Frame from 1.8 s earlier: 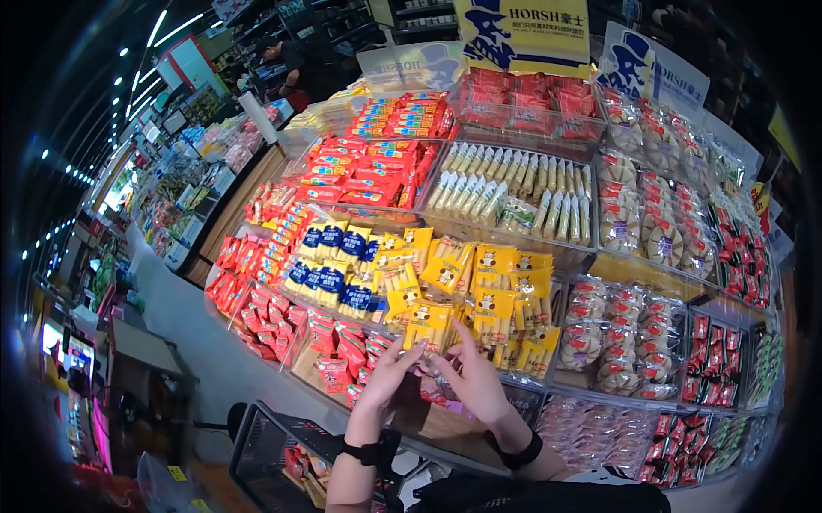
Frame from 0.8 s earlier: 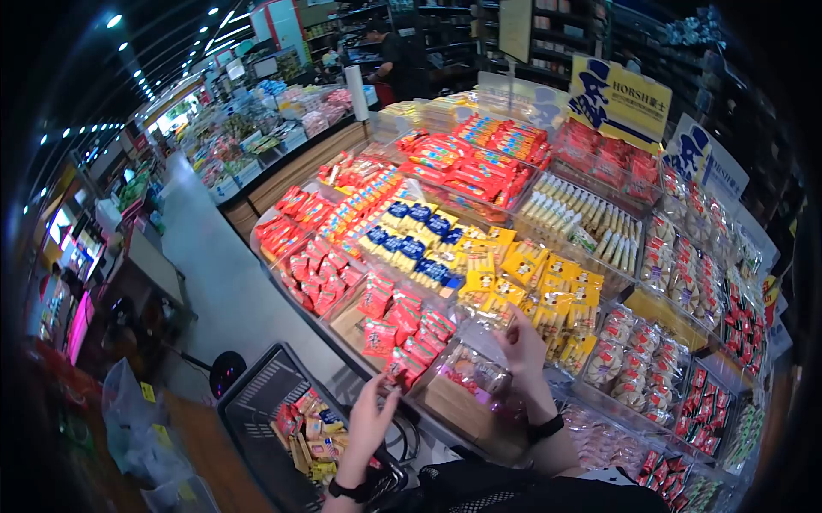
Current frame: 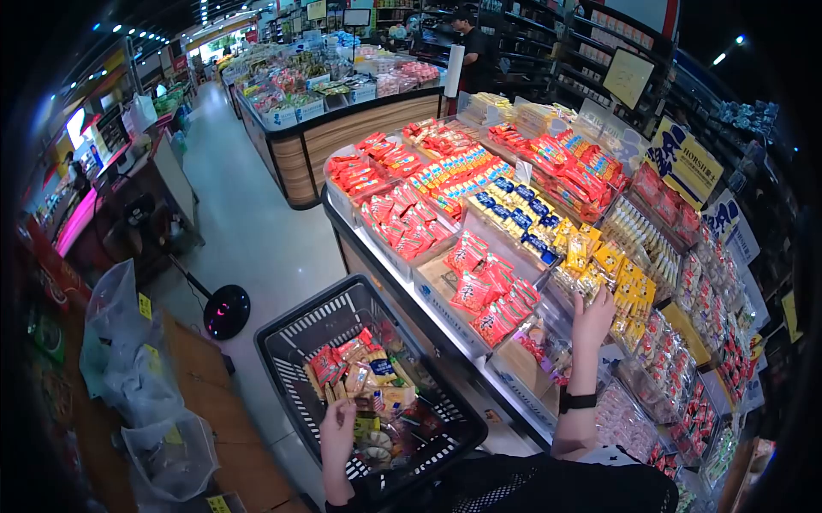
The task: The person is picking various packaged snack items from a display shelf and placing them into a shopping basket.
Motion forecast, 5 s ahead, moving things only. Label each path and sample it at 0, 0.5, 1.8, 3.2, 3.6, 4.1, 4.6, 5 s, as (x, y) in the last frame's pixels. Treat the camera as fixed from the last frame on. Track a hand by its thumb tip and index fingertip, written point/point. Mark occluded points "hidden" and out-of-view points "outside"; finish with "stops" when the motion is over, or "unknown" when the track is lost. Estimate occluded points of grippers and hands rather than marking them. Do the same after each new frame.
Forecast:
blue and pale yellow snack packet: (383, 368) (383, 368) (383, 368) hidden (378, 379) (472, 394) (523, 306) (550, 235)
left hand: (351, 404)/(348, 398) (357, 394)/(353, 394) (346, 418)/(343, 419) (362, 392)/(332, 377) (376, 372)/(386, 365) (476, 374)/(485, 369) (540, 280)/(547, 285) (557, 226)/(546, 226)
right hand: (581, 291)/(605, 281) (366, 374)/(372, 354) (327, 410)/(342, 411) (371, 366)/(380, 353) (383, 391)/(390, 359) (511, 425)/(511, 374) (556, 319)/(564, 289) (564, 244)/(573, 226)

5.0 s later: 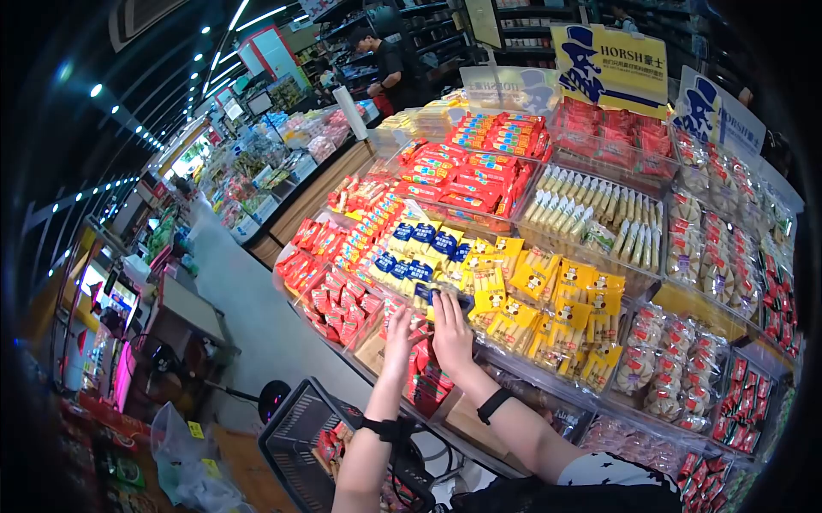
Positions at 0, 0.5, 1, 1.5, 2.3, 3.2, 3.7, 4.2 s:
blue and pale yellow snack packet: (433, 303) (440, 294) (450, 303) stops
clear round cake packet with red label: hidden hidden hidden outside outside (334, 503) (548, 511) (663, 397)
left hand: (409, 310)/(413, 303) (425, 301)/(419, 292) (334, 422)/(337, 411) outside outside (323, 512)/(318, 498) outside/(538, 503) (657, 425)/(664, 382)
right hand: (436, 319)/(437, 294) (429, 312)/(438, 286) (402, 343)/(419, 312) (351, 479)/(348, 469) outside/(363, 505) outside/(335, 492) outside/(554, 500) (670, 423)/(683, 398)

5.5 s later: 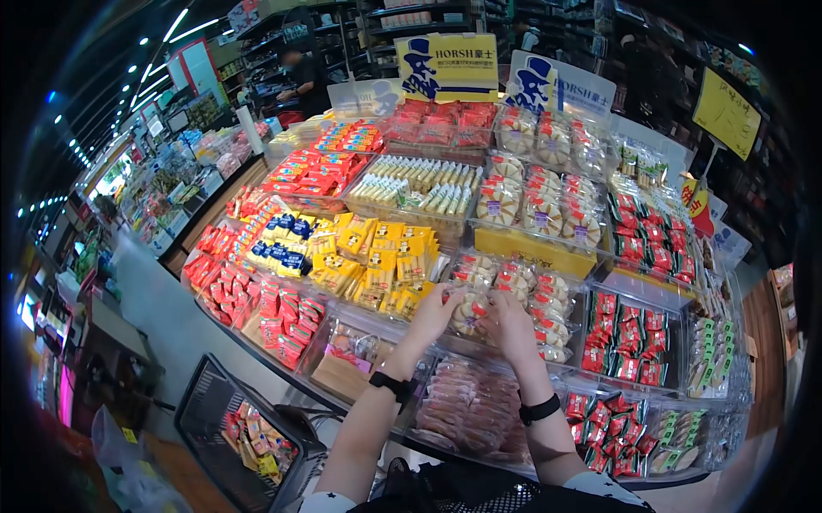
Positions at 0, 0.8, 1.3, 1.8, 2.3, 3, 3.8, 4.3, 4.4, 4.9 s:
left hand: (458, 291)/(450, 287) (417, 375)/(417, 360) (280, 455)/(281, 440) (228, 464)/(230, 458) (210, 472)/(215, 467) (221, 477)/(226, 473) (225, 481)/(229, 477) (211, 479)/(216, 473) stops
right hand: (483, 321)/(491, 291) (455, 341)/(459, 314) (428, 362)/(440, 330) (283, 381)/(280, 363) (209, 464)/(208, 451) (246, 471)/(250, 461) (254, 461)/(260, 459) (261, 457)/(264, 454) (263, 457)/(267, 453) (255, 462)/(257, 449)

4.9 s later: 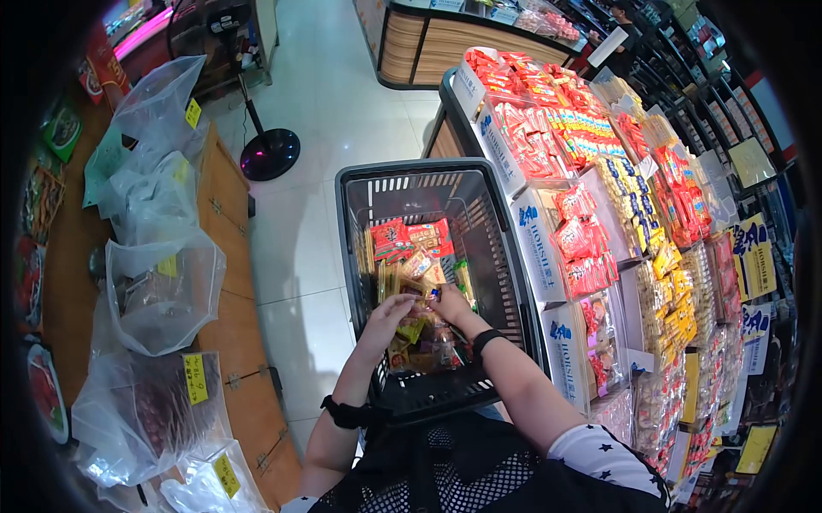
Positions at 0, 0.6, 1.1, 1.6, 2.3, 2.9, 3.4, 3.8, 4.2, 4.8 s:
red and green snack packet: (469, 337) (469, 337) (469, 337) (471, 322) (542, 373) (615, 424) (621, 483) (629, 484) (630, 501) (624, 490)
left hand: (407, 299)/(415, 295) (415, 299)/(423, 294) (413, 296)/(422, 292) (420, 292)/(429, 288) (437, 287)/(442, 286) (606, 435)/(615, 409) (622, 495)/(626, 474) (627, 489)/(637, 475) (631, 505)/(642, 494) (617, 502)/(627, 497)
right hand: (428, 298)/(439, 287) (431, 286)/(438, 294) (450, 306)/(459, 302) (463, 324)/(461, 303) (474, 324)/(477, 295) (633, 437)/(638, 412) (640, 485)/(638, 476) (643, 492)/(647, 482) (634, 508)/(644, 500) (622, 495)/(634, 488)

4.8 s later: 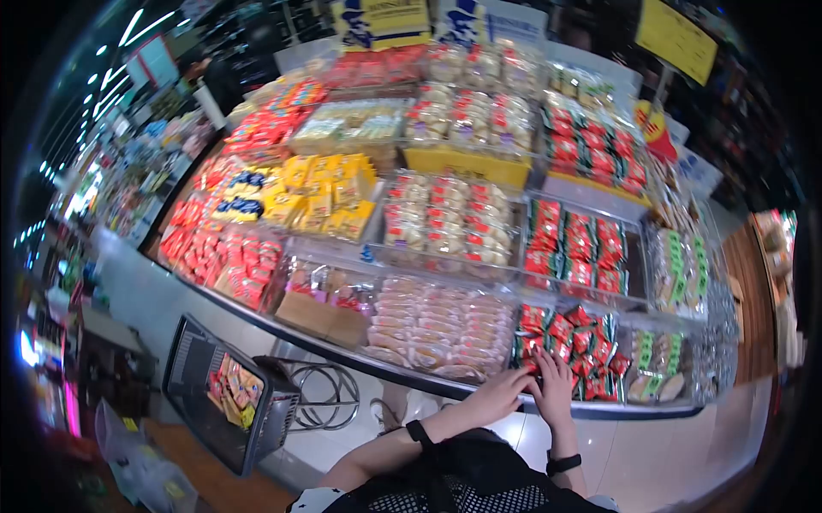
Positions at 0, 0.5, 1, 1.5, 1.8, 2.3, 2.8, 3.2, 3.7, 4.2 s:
tan cracker packet with blue label: (255, 400) (255, 400) (255, 400) (255, 400) (255, 400) (255, 400) (252, 410) (250, 418) (251, 405) (251, 405)
left hand: (520, 398)/(531, 376) (453, 414)/(459, 399) (320, 407)/(324, 393) (206, 409)/(206, 399) (202, 423)/(202, 419) (219, 452)/(221, 453) (239, 466)/(241, 469) (258, 463)/(257, 466) (255, 452)/(252, 453) (251, 445)/(250, 448)
right hand: (527, 379)/(539, 351) (525, 373)/(540, 355) (480, 330)/(487, 319) (241, 342)/(235, 333) (213, 373)/(206, 366) (215, 425)/(215, 417) (237, 439)/(235, 433) (239, 434)/(240, 426) (263, 430)/(250, 425) (258, 426)/(259, 423)

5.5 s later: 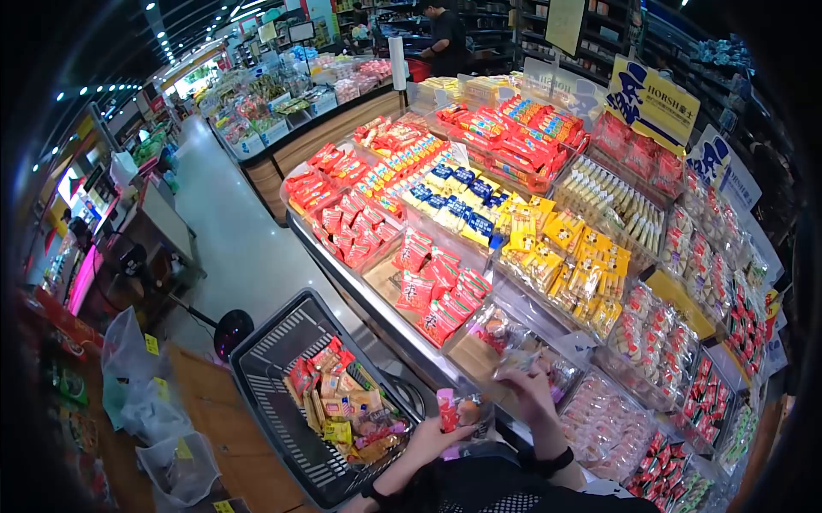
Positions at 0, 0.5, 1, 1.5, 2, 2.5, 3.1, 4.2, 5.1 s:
clear pastry packet with red and pink trim: (460, 413) (490, 371) (488, 371) (476, 364) stops
small clear-wrapped brown snack: (516, 363) (563, 331) (554, 333) (546, 350) (456, 414) (349, 490) (327, 475) (334, 468) (360, 451)
clear pastry packet with red and pink trim: (380, 426) (380, 426) (380, 426) (380, 426) (380, 426) (380, 426) (371, 427) (477, 375) (524, 393)
left hand: (467, 428)/(460, 425) (515, 364)/(514, 366) (507, 361)/(507, 365) (494, 362)/(490, 355) (458, 419)/(449, 401) (359, 490)/(346, 486) (335, 471)/(320, 469) (343, 463)/(327, 463) (371, 447)/(352, 447)
right hand: (505, 374)/(502, 360) (561, 332)/(562, 329) (552, 334)/(551, 333) (541, 353)/(540, 346) (451, 428)/(450, 405) (371, 468)/(353, 452) (369, 437)/(365, 420) (487, 400)/(482, 386) (529, 397)/(538, 388)

